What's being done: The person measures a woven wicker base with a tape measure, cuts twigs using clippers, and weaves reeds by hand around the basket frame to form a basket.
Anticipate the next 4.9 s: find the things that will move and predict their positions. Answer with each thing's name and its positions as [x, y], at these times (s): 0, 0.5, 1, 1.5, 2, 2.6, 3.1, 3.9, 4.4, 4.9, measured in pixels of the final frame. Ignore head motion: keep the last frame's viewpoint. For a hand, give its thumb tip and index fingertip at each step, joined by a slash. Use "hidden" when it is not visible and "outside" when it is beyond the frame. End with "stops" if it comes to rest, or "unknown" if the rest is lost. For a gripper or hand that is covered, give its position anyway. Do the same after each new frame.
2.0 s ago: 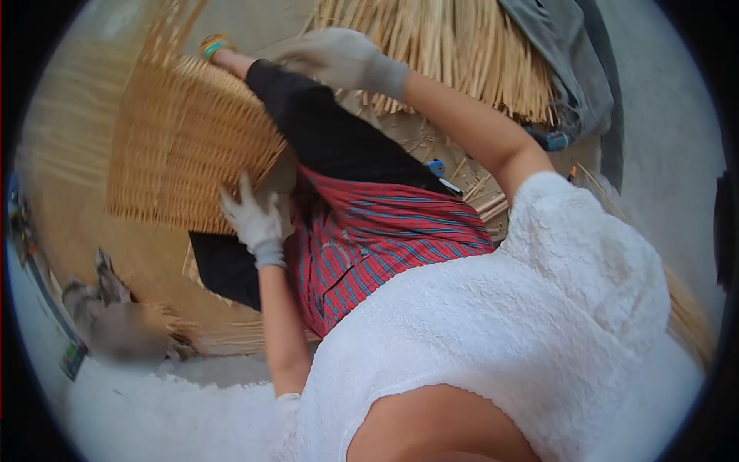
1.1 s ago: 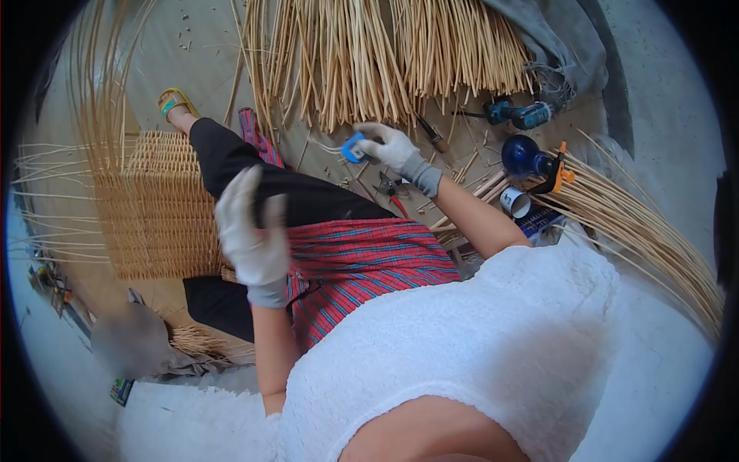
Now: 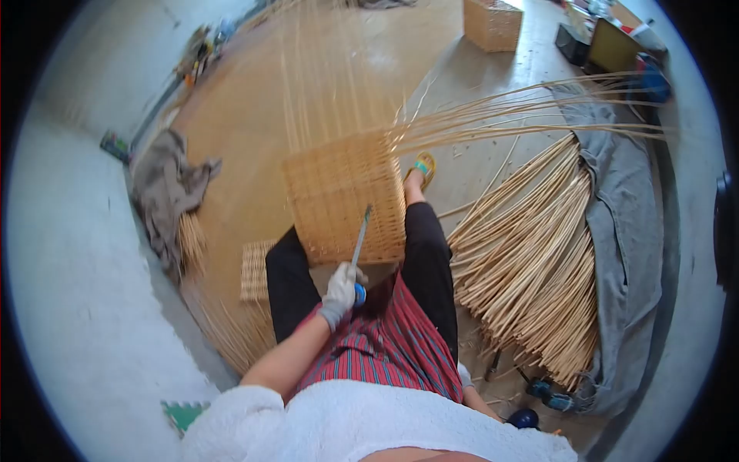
woven wicker basket: [346, 202] [346, 202] [346, 202] [346, 202] [346, 202] [346, 202] [346, 202] [346, 202] [359, 220] [335, 243]
blue and white tape measure: [358, 296] [325, 211] [357, 284] [352, 285] [356, 287] [370, 284] [375, 284] [351, 264] hidden hidden
red-handled clippers: hidden [452, 331] [463, 311] [428, 324] [432, 313] [432, 309] [430, 310] [436, 306] [394, 306] [298, 236]
white marker with black cap: [458, 372] [465, 360] [449, 344] [414, 340] [414, 332] [414, 330] [413, 331] [414, 328] [386, 323] hidden
left hand: [352, 266]/[357, 276] [327, 188]/[336, 192] [364, 261]/[369, 264] [361, 261]/[368, 260] [371, 261]/[378, 264] [384, 260]/[391, 262] [389, 259]/[395, 261] [370, 250]/[374, 250] [366, 283]/[367, 276] [388, 249]/[385, 227]
right hand: [452, 359]/[450, 367] [475, 329]/[479, 317] [462, 316]/[473, 300] [437, 321]/[440, 307] [438, 313]/[436, 303] [438, 311]/[436, 303] [438, 311]/[434, 302] [437, 310]/[436, 302] [391, 329]/[410, 296] [354, 210]/[334, 194]

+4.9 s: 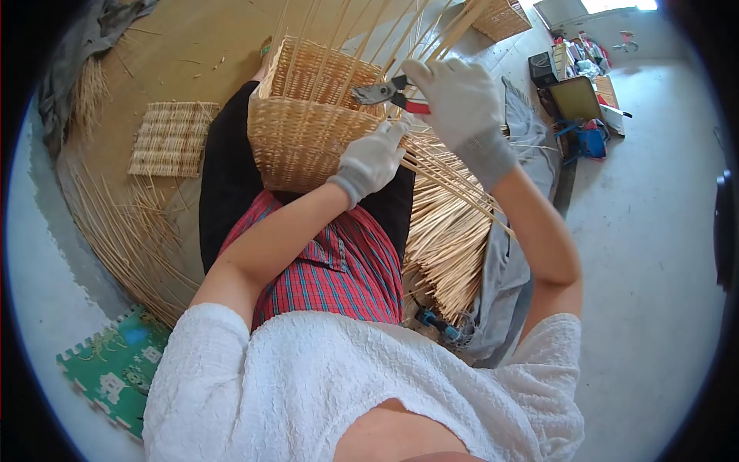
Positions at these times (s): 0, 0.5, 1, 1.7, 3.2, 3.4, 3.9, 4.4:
woven wicker basket: [318, 118] [311, 119] [319, 117] [321, 116] [330, 104] [334, 95] stops
red-handled clippers: [393, 95] [360, 96] [395, 103] [425, 114] [423, 215] [407, 232] [414, 209] [423, 207]
white marker with black cap: hidden hidden hidden hidden hidden hidden [435, 228] [443, 215]
left hand: [400, 146]/[403, 124] [413, 135]/[397, 138] [410, 151]/[414, 133] [411, 203]/[414, 198] [356, 101]/[378, 78] [372, 92]/[385, 52] [367, 85]/[380, 47] [380, 196]/[389, 189]
right hand: [424, 99]/[417, 74] [376, 77]/[364, 69] [414, 86]/[402, 82] [450, 102]/[437, 94] [410, 216]/[414, 217] [399, 231]/[410, 232] [408, 203]/[418, 202] [310, 234]/[298, 228]

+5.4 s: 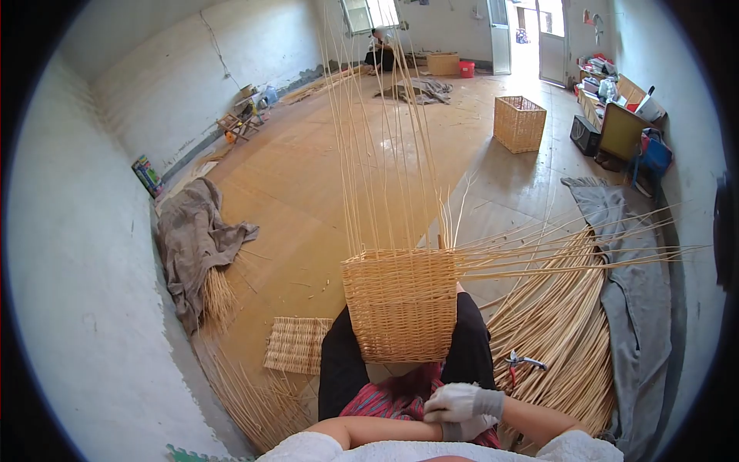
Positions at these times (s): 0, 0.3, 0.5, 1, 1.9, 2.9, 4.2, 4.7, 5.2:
woven wicker basket: [401, 304] [401, 304] [401, 304] [400, 301] [399, 302] [421, 291] [394, 323] [397, 324] [404, 327]
blue and white tape measure: hidden [438, 391] [455, 362] [468, 366] [456, 333] [482, 314] [462, 418] stops
left hand: [490, 419]/[493, 411] [444, 355]/[449, 355] [453, 337]/[454, 331] [454, 277]/[447, 243] [426, 303]/[399, 276] [412, 315]/[393, 288] [375, 373]/[366, 355] [397, 338]/[387, 302] [391, 356]/[386, 324]
right hand: [429, 420]/[428, 416] [455, 372]/[464, 344] [446, 370]/[456, 338] [462, 374]/[464, 359] [441, 328]/[448, 326] [484, 301]/[477, 301] [462, 369]/[464, 348] [412, 324]/[414, 296] [407, 340]/[417, 320]

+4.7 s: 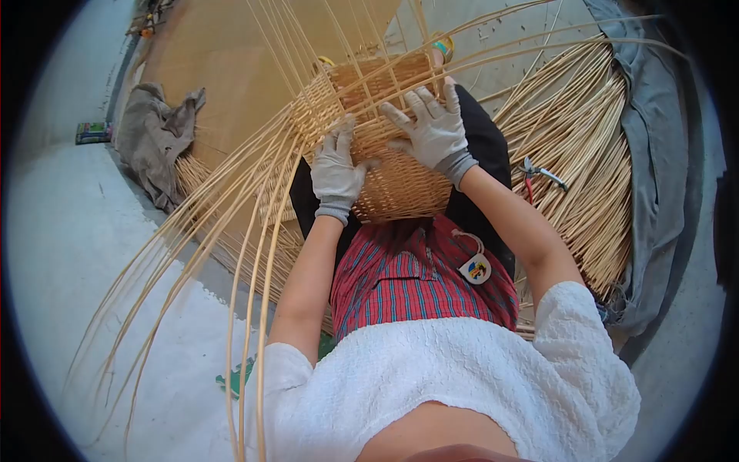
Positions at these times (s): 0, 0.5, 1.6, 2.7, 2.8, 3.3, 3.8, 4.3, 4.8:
left hand: [376, 163]/[349, 119] [376, 185]/[357, 147] [331, 190]/[318, 171] [353, 162]/[347, 155] [352, 161]/[353, 151] [356, 157]/[354, 156] [352, 155]/[355, 157] [344, 160]/[340, 150] [399, 134]/[402, 149]
right hand: [391, 142]/[384, 104] [389, 166]/[396, 135] [389, 114]/[397, 130] [300, 320]/[273, 318] [348, 214]/[338, 199] [318, 54]/[319, 43] [400, 120]/[408, 96] [420, 155]/[425, 139] [439, 97]/[451, 63]

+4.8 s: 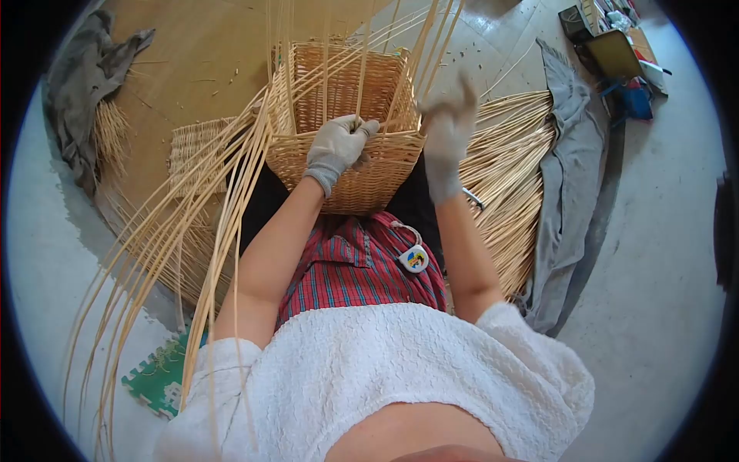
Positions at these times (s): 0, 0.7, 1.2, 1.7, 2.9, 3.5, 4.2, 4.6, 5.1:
left hand: [373, 122]/[368, 137] [230, 181]/[220, 170] [260, 179]/[217, 146] [284, 172]/[255, 148] [297, 123]/[275, 119] [280, 155]/[277, 142] [358, 111]/[338, 103] [396, 121]/[394, 114] [419, 140]/[426, 102]
right hand: [440, 100]/[459, 78] [336, 210]/[332, 205] [273, 306]/[281, 297] [392, 133]/[387, 126] [289, 27]/outside [416, 137]/[416, 131] [445, 125]/[434, 125] [467, 129]/[472, 124] [499, 123]/[502, 118]

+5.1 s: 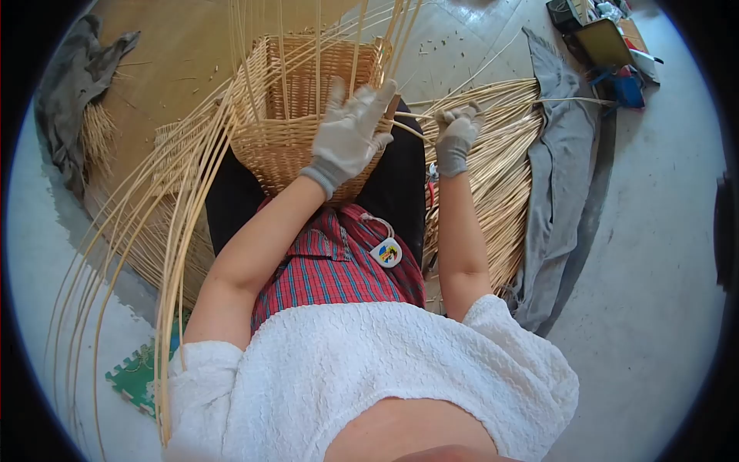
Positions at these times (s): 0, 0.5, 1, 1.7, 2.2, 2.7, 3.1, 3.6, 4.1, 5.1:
left hand: [384, 121]/[387, 79] [341, 106]/[344, 92] [412, 86]/[412, 55] [228, 163]/[215, 144] [242, 162]/[233, 141] [280, 109]/[284, 110] [280, 113]/[285, 112] [287, 94]/[284, 112] [338, 103]/[334, 114] [182, 147]/[178, 118]
right hand: [476, 104]/[479, 99] [379, 99]/[393, 76] [384, 85]/[393, 81] [214, 265]/[186, 255] [365, 90]/[374, 84] [292, 41]/[289, 5] [322, 58]/[347, 25] [386, 107]/[382, 104] [397, 59]/[409, 34] [261, 258]/[269, 238]

